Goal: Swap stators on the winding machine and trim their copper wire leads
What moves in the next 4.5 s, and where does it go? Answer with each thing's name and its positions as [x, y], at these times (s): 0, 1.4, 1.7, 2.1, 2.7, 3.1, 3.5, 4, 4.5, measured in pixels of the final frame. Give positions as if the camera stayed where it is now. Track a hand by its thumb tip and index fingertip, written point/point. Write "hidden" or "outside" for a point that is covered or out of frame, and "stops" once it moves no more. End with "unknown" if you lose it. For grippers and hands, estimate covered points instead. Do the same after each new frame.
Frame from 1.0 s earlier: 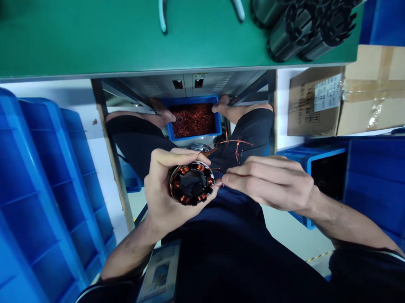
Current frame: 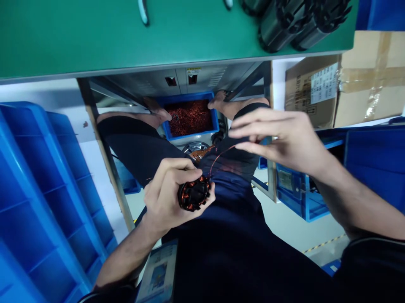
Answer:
copper-wound stator: [194, 193] [226, 194] [229, 189] [210, 190] [61, 4] outside stops
copper-wound stator: hidden hidden hidden hidden outside outside hidden hidden [104, 187]
left hand: [212, 187]/[202, 174] [244, 204]/[245, 196] [235, 193]/[253, 198] [230, 211]/[228, 188] [96, 10]/outside [17, 32]/outside outside unknown
right hand: [241, 156]/[229, 142] [263, 191]/[270, 195] [269, 209]/[259, 208] [262, 187]/[274, 201] [228, 185]/[231, 187] [229, 184]/[225, 185] [216, 184]/[211, 185] unknown

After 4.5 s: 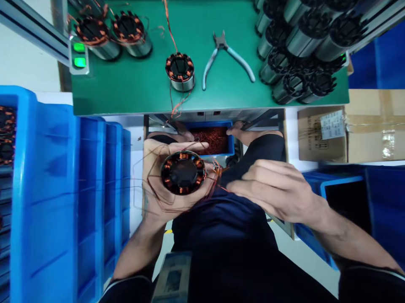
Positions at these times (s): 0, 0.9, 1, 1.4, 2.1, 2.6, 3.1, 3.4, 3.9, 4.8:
copper-wound stator: [183, 173] [223, 181] [219, 174] [220, 174] [225, 198] [223, 204] [223, 186] [219, 191] [224, 199] [233, 199]
left hand: [219, 184]/[194, 152] [236, 188]/[224, 163] [238, 194]/[230, 158] [229, 178]/[230, 164] [241, 210]/[236, 171] [242, 211]/[237, 185] [251, 196]/[231, 176] [246, 202]/[228, 176] [246, 208]/[237, 184] [240, 197]/[243, 186]
right hand: [243, 198]/[231, 193] [246, 183]/[240, 173] [246, 186]/[242, 185] [245, 200]/[241, 193] [252, 187]/[243, 183] [267, 174]/[268, 171] [258, 206]/[253, 212] [251, 193]/[245, 192] [255, 213]/[246, 198] [245, 187]/[238, 182]

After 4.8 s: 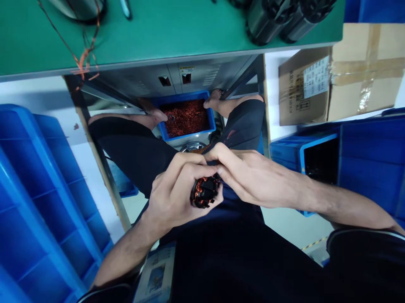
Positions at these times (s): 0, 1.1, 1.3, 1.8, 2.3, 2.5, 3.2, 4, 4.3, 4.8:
copper-wound stator: [205, 190] [191, 201] [190, 194] [202, 195] [200, 187] [210, 170] [213, 176] [210, 198] [195, 210] outside
left hand: [216, 183]/[215, 172] [219, 194]/[205, 175] [216, 189]/[202, 172] [217, 185]/[212, 175] [192, 167]/[214, 202] [186, 208]/[202, 189] [221, 186]/[232, 179] [216, 195]/[222, 188] [210, 215]/[210, 191] outside
right hand: [218, 172]/[209, 167] [232, 176]/[223, 179] [226, 169]/[221, 165] [216, 180]/[195, 163] [232, 186]/[236, 198] [229, 179]/[239, 187] [258, 187]/[247, 172] [242, 213]/[251, 211] [252, 214]/[277, 204] [178, 141]/[187, 145]

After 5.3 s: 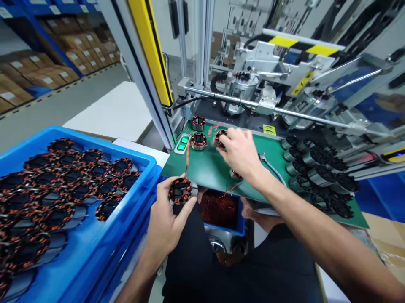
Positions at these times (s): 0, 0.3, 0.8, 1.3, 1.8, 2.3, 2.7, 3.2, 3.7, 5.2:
copper-wound stator: [182, 191] [217, 167] [219, 165] stops
copper-wound stator: [221, 140] [269, 191] [287, 295] [273, 290] [291, 298] [289, 286] [286, 276] [264, 263] outside [263, 294]
left hand: [193, 196]/[180, 179] [222, 171]/[213, 157] outside/[284, 254] outside/[268, 257] outside/[277, 284] outside/[279, 261] [287, 281]/[282, 267] [280, 281]/[265, 256] outside/[293, 280] outside/[271, 277]
right hand: [220, 145]/[222, 144] [260, 207]/[275, 207] outside outside/[300, 278] outside outside/[311, 287] outside outside outside [292, 282]/[288, 274]

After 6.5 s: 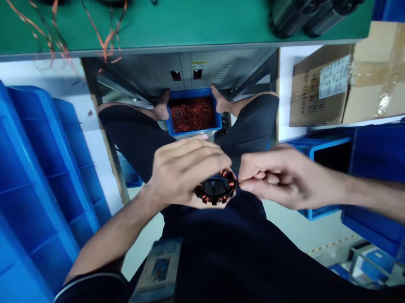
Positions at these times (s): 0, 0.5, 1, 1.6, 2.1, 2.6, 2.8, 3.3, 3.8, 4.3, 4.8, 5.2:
copper-wound stator: [215, 186] [226, 179] [154, 175] outside outside stops
copper-wound stator: outside outside outside outside [123, 130] [165, 163] [171, 164] [171, 162] [154, 165] [183, 154] [189, 149] [193, 171]
left hand: [232, 192]/[231, 175] [229, 176]/[243, 187] [153, 170]/[166, 166] outside unknown
right hand: [239, 184]/[252, 194] [254, 191]/[252, 195] [227, 143]/[241, 153] unknown

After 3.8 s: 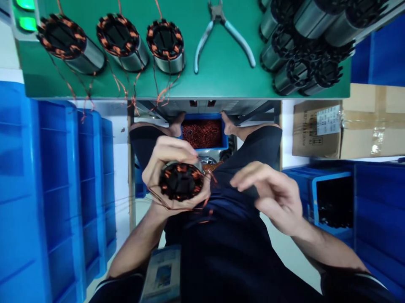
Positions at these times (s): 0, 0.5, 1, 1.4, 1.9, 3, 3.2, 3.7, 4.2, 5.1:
copper-wound stator: [181, 181] [205, 174] [207, 170] [207, 189] [211, 209] [218, 196] [225, 203] [227, 196] [230, 197] [243, 194]
left hand: [222, 176]/[197, 158] [208, 186]/[218, 160] [212, 184]/[213, 159] [231, 203]/[222, 172] [229, 214]/[222, 188] [238, 201]/[227, 181] [241, 206]/[236, 186] [237, 195]/[238, 183] [226, 182]/[237, 211] [246, 195]/[256, 201]
right hand: [244, 207]/[238, 193] [232, 204]/[236, 199] [232, 205]/[253, 216] [234, 180]/[236, 189] [246, 189]/[251, 184] [257, 207]/[247, 196] [244, 195]/[240, 189] [237, 192]/[221, 168] [253, 200]/[261, 213] [273, 210]/[262, 205]

